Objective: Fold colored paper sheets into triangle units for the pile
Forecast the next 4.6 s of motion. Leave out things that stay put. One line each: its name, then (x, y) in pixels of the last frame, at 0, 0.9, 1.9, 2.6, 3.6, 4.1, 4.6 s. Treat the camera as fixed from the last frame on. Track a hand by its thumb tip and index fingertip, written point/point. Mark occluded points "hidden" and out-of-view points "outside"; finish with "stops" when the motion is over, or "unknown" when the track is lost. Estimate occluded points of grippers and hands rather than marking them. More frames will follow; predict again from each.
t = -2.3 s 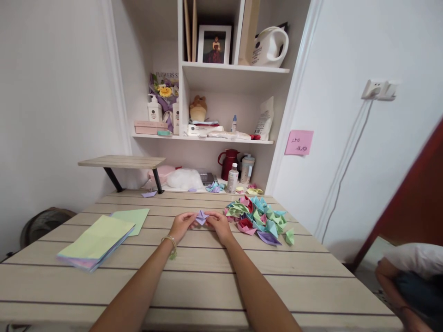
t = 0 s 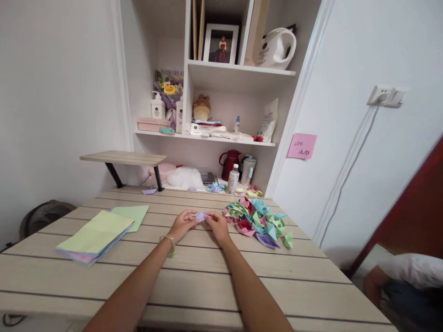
left hand: (199, 222)/(197, 215) (199, 220)/(198, 217) (201, 223)/(202, 218) (199, 220)/(199, 218) (196, 217)/(196, 217) (195, 214)/(195, 213) (200, 224)/(200, 211)

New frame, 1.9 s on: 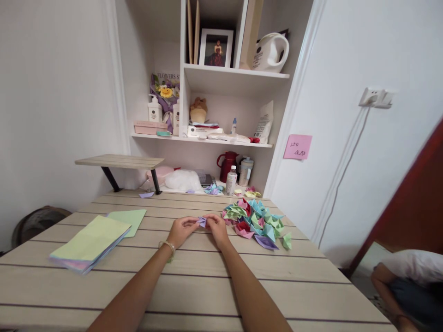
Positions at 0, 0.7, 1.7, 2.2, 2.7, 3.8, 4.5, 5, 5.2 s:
purple folded paper: (202, 222) (198, 223) (195, 225) (194, 223) (197, 220) (192, 221) (199, 218) stops
left hand: (199, 226)/(200, 221) (197, 223)/(197, 221) (194, 220)/(194, 221) (192, 217)/(193, 216) (198, 227)/(198, 214) (199, 225)/(196, 220) (195, 222)/(194, 220) (194, 220)/(192, 220) (192, 217)/(190, 215)

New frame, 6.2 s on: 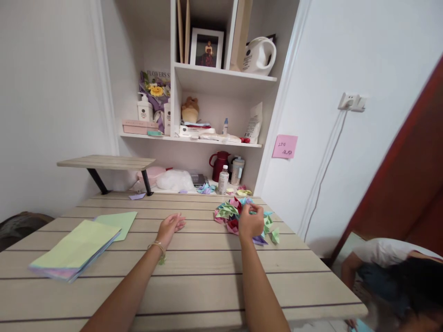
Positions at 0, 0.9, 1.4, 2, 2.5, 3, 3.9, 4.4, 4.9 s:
yellow paper sheet: (78, 244) (78, 244) (78, 244) (80, 249) (159, 219) (192, 218) (191, 212) (185, 215) (187, 215)
left hand: (181, 215)/(181, 215) (182, 217)/(182, 216) (178, 219)/(176, 215) (175, 218)/(175, 215) (182, 221)/(179, 212) (183, 221)/(181, 215) (182, 218)/(181, 215) (186, 226)/(186, 217) (186, 222)/(178, 208)
right hand: (251, 208)/(251, 207) (191, 222)/(191, 213) (128, 241)/(118, 234) (103, 248)/(106, 251) (179, 222)/(171, 219) (202, 222)/(202, 222) (207, 216)/(210, 211) (194, 230)/(194, 218) (197, 225)/(199, 216)

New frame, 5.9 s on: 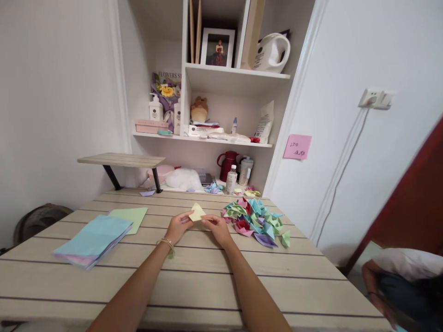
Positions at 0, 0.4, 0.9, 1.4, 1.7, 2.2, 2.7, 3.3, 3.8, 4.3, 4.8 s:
yellow paper sheet: (197, 213) (201, 215) (199, 211) (199, 211) (197, 213) (200, 220) (200, 222) (194, 225) (201, 223) stops

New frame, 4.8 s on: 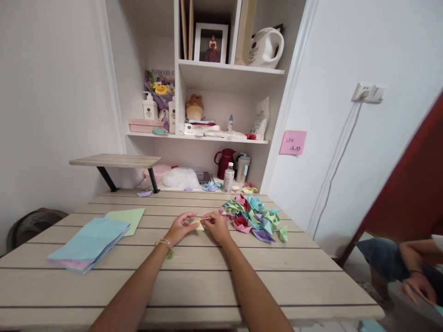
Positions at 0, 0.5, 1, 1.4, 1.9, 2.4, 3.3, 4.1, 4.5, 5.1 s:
yellow paper sheet: (199, 223) (195, 220) (197, 219) (194, 217) (195, 220) (195, 218) (198, 219) (199, 222) (194, 218) (190, 214)

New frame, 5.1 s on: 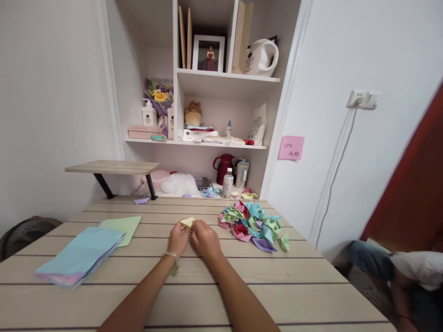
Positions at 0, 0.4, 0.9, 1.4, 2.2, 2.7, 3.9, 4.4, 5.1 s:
yellow paper sheet: (188, 222) (190, 223) (186, 224) (194, 224) (199, 224) (195, 232) (195, 227) stops
left hand: (192, 225)/(191, 219) (193, 226)/(193, 220) (191, 226)/(191, 223) (196, 228)/(199, 229) (198, 231)/(200, 228) (195, 231)/(197, 233) (192, 224)/(195, 223) (192, 224)/(195, 221) (192, 225)/(192, 226)
right hand: (196, 232)/(192, 229) (197, 229)/(194, 220) (194, 231)/(190, 222) (198, 230)/(197, 223) (202, 228)/(200, 230) (199, 230)/(196, 227) (204, 226)/(204, 225) (202, 225)/(199, 223) (202, 226)/(201, 226)

